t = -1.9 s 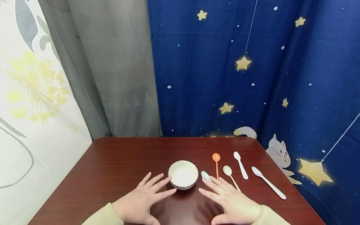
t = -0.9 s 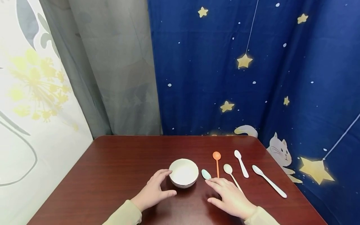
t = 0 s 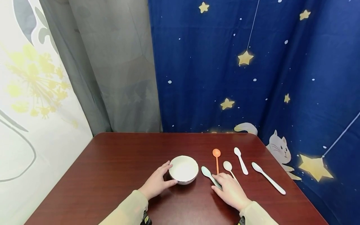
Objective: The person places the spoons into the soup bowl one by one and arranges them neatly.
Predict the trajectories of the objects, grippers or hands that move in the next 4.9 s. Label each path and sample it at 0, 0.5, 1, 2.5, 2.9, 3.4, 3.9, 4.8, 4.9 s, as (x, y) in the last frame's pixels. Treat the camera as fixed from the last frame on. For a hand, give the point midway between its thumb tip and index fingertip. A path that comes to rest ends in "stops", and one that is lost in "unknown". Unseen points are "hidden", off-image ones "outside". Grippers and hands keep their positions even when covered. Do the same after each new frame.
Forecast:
pale mint-green spoon: (213, 179) (213, 179) (213, 181) (217, 182) (217, 182) (219, 183) (221, 180) stops
right hand: (210, 182) (210, 181) (212, 186) (214, 187) (214, 189) (215, 187) (217, 182) (219, 176) (220, 175)

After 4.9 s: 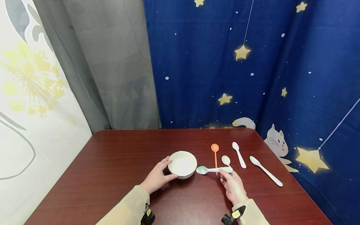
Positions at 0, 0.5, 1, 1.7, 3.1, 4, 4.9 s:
pale mint-green spoon: (215, 170) (217, 169) (216, 166) (212, 153) (187, 155) (183, 156) (181, 159)
right hand: (218, 169) (220, 167) (222, 161) (215, 148) (187, 144) (179, 145) (177, 147)

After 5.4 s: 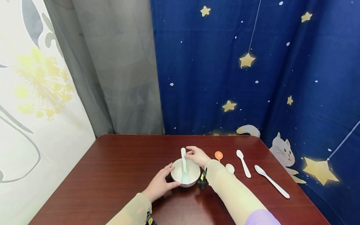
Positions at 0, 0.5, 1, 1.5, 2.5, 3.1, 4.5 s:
cream thin-handled spoon: (231, 169) (231, 169) (231, 169) (231, 169) (231, 169) (231, 169) (240, 186)
right hand: (182, 152) (190, 150) (200, 152) (211, 157) (230, 170) (238, 177) (236, 186)

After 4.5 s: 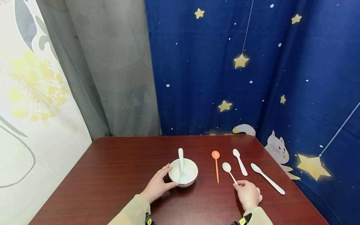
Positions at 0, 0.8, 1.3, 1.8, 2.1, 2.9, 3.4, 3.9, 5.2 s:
cream thin-handled spoon: (235, 181) (235, 179) (237, 181) (238, 179) (240, 179) (241, 174) (240, 173) (243, 171) (223, 160)
right hand: (233, 184) (234, 186) (237, 186) (237, 184) (238, 183) (240, 177) (242, 173) (248, 170) (228, 153)

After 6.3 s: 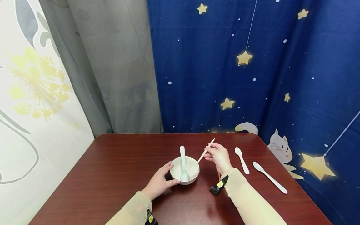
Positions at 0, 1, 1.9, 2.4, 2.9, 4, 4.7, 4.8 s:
cream thin-handled spoon: (202, 156) (192, 158) (187, 160) stops
right hand: (204, 146) (190, 149) (185, 151) (181, 153) (180, 154) (199, 149) (216, 152) (218, 153)

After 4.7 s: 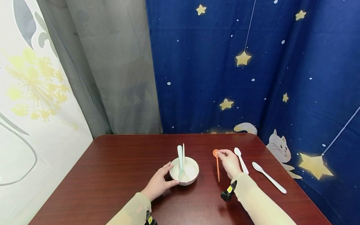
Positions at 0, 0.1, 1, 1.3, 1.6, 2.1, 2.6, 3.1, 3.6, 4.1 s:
right hand: (215, 153) (217, 153) (236, 161) (242, 164) (244, 166) (242, 167) (240, 167) stops

